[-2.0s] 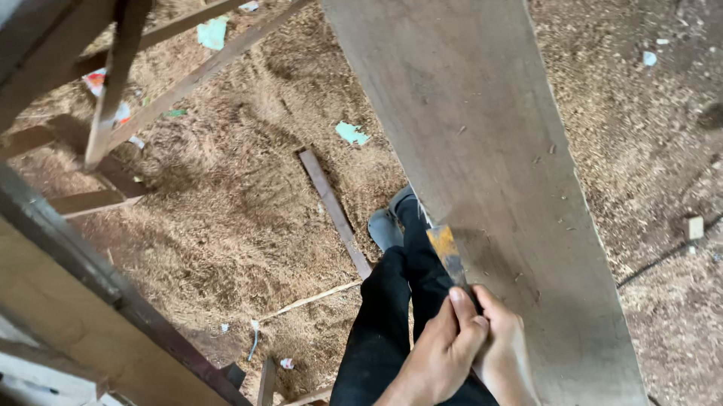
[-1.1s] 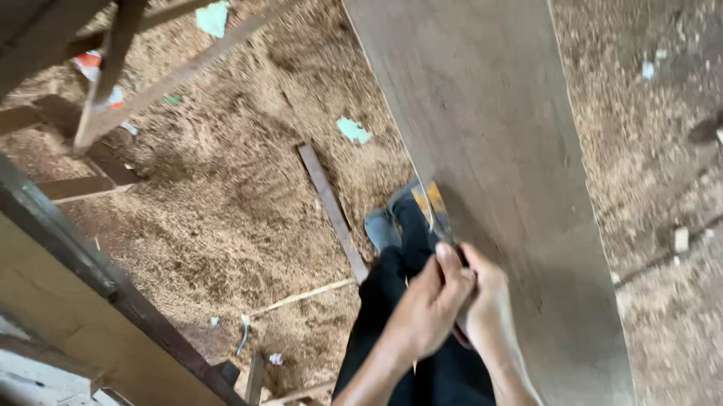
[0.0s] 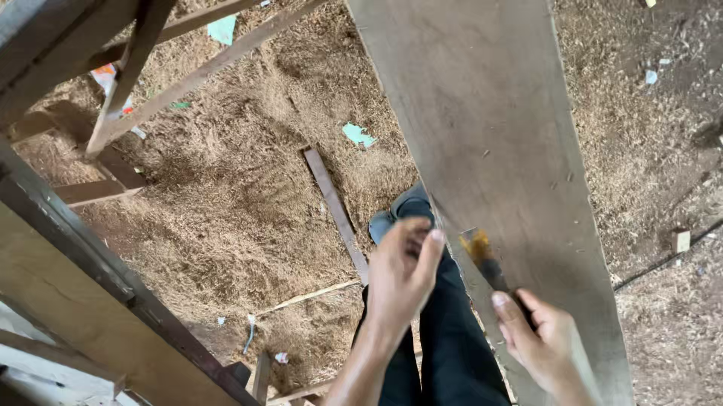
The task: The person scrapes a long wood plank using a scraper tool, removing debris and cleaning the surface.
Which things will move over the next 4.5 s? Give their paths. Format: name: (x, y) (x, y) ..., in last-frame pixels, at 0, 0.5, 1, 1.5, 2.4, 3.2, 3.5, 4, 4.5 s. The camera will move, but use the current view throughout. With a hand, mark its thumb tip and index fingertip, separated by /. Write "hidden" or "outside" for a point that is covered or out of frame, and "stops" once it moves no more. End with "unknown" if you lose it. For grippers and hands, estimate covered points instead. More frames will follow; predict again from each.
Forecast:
metal scraper with yellow-stained blade: (490, 271) (495, 236) (470, 236) (450, 232) (447, 237) (445, 222) (435, 206) (446, 223) (440, 204)
left hand: (440, 234)/(431, 228) (434, 196)/(427, 202) (389, 187)/(387, 189) (497, 300)/(473, 269) (498, 291)/(484, 273) (469, 262)/(468, 253) (458, 247)/(461, 241) (470, 263)/(470, 256) (461, 236)/(466, 233)
right hand: (496, 303)/(495, 322) (504, 262)/(505, 287) (482, 260)/(495, 253) (451, 260)/(453, 274) (463, 254)/(462, 268) (443, 246)/(444, 260) (447, 239)/(438, 254) (444, 243)/(448, 259) (446, 234)/(437, 240)

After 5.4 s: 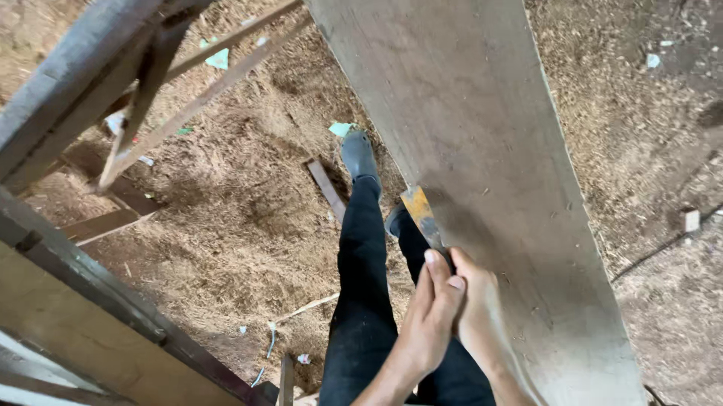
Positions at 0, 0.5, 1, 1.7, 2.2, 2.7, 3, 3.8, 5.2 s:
metal scraper with yellow-stained blade: (430, 231) (430, 223) (431, 232) (418, 191) (412, 192) (442, 219) (488, 226) (395, 167) (399, 170)
left hand: (457, 280)/(462, 267) (457, 274)/(461, 263) (454, 269)/(453, 263) (438, 232)/(442, 224) (435, 221)/(438, 213) (376, 153)/(378, 156) (383, 146)/(378, 158) (390, 210)/(379, 200) (437, 215)/(420, 202)
right hand: (440, 266)/(448, 286) (442, 260)/(443, 275) (437, 259)/(436, 267) (421, 225)/(422, 236) (410, 212)/(415, 232) (442, 242)/(457, 254) (487, 262)/(484, 271) (393, 184)/(391, 207) (393, 189)/(401, 202)

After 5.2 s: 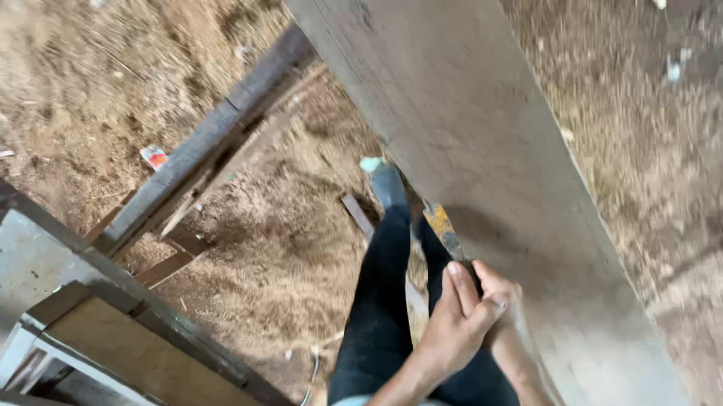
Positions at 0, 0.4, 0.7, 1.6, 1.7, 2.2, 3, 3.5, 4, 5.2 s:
metal scraper with yellow-stained blade: (452, 245) (448, 233) (446, 225) (490, 245) (487, 243) (470, 218) (455, 219) (468, 227) (446, 230) (438, 233)
left hand: (494, 293)/(473, 272) (493, 288)/(471, 269) (487, 274)/(472, 271) (416, 206)/(409, 209) (413, 209)/(409, 208) (414, 200)/(417, 209) (416, 204)/(417, 212) (403, 213)/(411, 205) (398, 212)/(403, 205) (489, 292)/(473, 281)
right hand: (448, 261)/(454, 268) (452, 261)/(464, 274) (459, 255)/(456, 272) (495, 275)/(503, 289) (491, 272)/(504, 290) (474, 249)/(484, 266) (462, 245)/(472, 267) (476, 253)/(496, 277) (457, 256)/(467, 262) (442, 260)/(450, 265)

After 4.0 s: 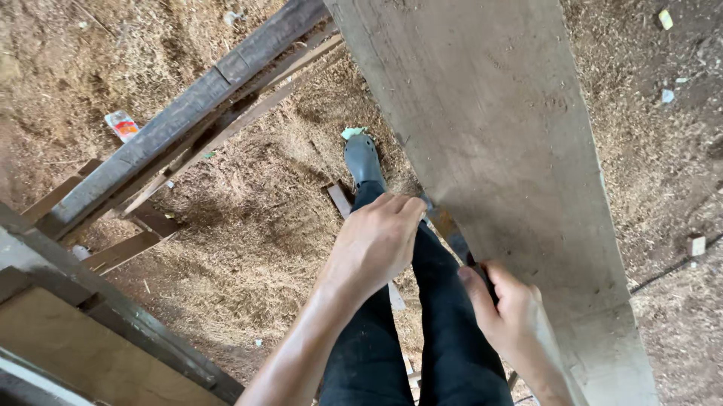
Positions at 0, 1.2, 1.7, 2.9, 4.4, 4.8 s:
metal scraper with yellow-stained blade: (456, 242) (448, 245) (456, 248) (464, 259) (438, 233) (434, 221)
left hand: (409, 220)/(415, 212) (505, 319)/(482, 301) (521, 325)/(496, 301) (434, 261)/(436, 262) (468, 290)/(464, 269) (448, 257)/(452, 254)
right hand: (469, 273)/(476, 280) (450, 276)/(456, 280) (459, 278)/(471, 277) (471, 282)/(473, 290) (431, 247)/(434, 254) (436, 240)/(427, 255)

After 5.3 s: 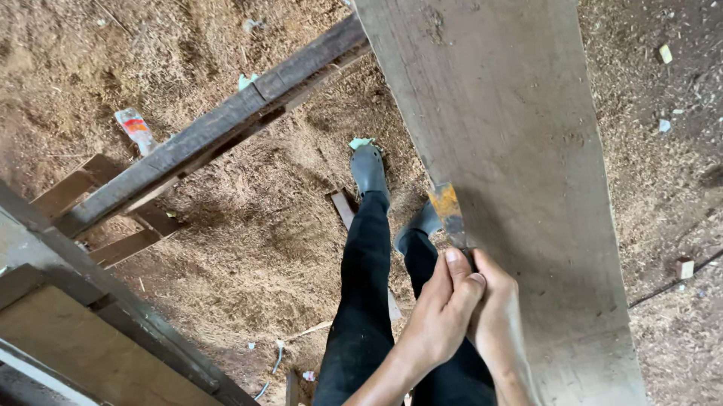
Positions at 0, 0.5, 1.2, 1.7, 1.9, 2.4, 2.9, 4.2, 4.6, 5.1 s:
metal scraper with yellow-stained blade: (455, 229) (461, 233) (452, 193) (492, 237) (471, 249) (475, 221) (432, 187) (473, 199) (498, 189) (430, 155)
left hand: (475, 281)/(474, 271) (496, 263)/(486, 252) (446, 203)/(427, 230) (427, 170)/(416, 182) (423, 167)/(413, 177) (370, 208)/(360, 178) (486, 243)/(454, 236) (411, 125)/(403, 124) (400, 114)/(389, 123) (382, 166)/(372, 167)
right hand: (461, 264)/(451, 274) (464, 251)/(455, 269) (463, 231)/(461, 243) (494, 273)/(492, 294) (480, 281)/(482, 301) (476, 254)/(477, 278) (436, 222)/(438, 233) (474, 225)/(484, 229) (498, 221)/(499, 238) (431, 179)/(442, 200)

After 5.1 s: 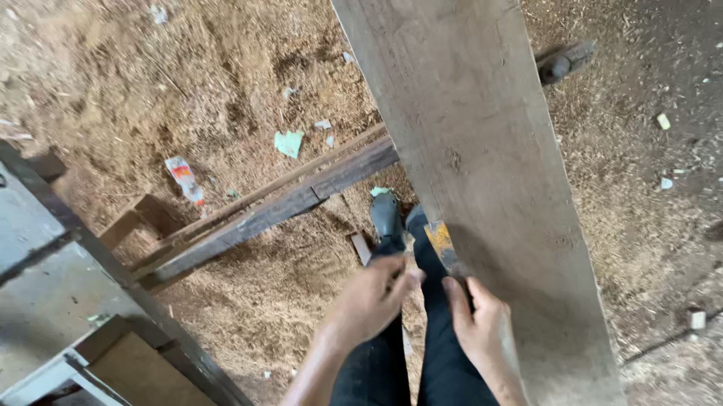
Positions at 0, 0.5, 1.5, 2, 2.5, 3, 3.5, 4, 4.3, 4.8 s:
metal scraper with yellow-stained blade: (450, 258) (446, 264) (427, 217) (424, 217) (436, 221) (473, 244) (456, 234) (427, 224) (421, 225) (443, 253)
left hand: (415, 273)/(404, 263) (433, 268)/(419, 291) (444, 257)/(445, 265) (445, 249)/(453, 273) (421, 247)/(420, 267) (413, 187)/(405, 201) (388, 227)/(384, 236) (457, 284)/(437, 294) (445, 270)/(454, 292) (455, 283)/(463, 304)
right hand: (451, 280)/(458, 293) (451, 284)/(454, 287) (425, 242)/(428, 263) (426, 240)/(436, 254) (438, 246)/(438, 257) (477, 272)/(487, 289) (455, 261)/(467, 280) (432, 246)/(435, 263) (433, 254)/(429, 265) (441, 265)/(441, 270)

